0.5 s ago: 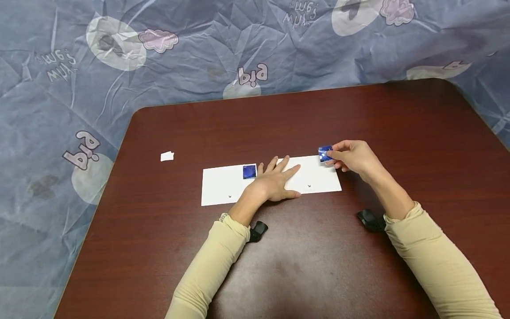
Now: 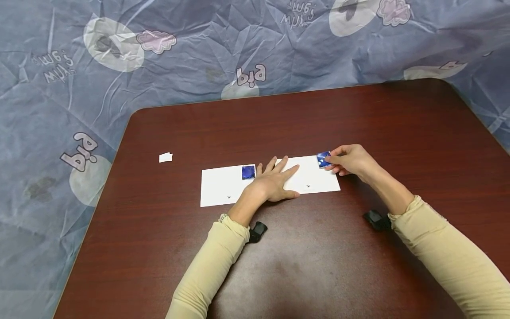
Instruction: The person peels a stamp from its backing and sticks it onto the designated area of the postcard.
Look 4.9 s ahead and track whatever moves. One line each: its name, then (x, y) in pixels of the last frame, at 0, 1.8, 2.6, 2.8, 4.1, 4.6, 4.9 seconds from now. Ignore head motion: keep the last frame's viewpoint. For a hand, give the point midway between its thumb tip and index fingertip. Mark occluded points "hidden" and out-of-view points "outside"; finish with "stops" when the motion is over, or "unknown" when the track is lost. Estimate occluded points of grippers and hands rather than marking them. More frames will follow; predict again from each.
right hand: (334, 158) (333, 163) (336, 150) (334, 150) (333, 148) (334, 151) (337, 152)

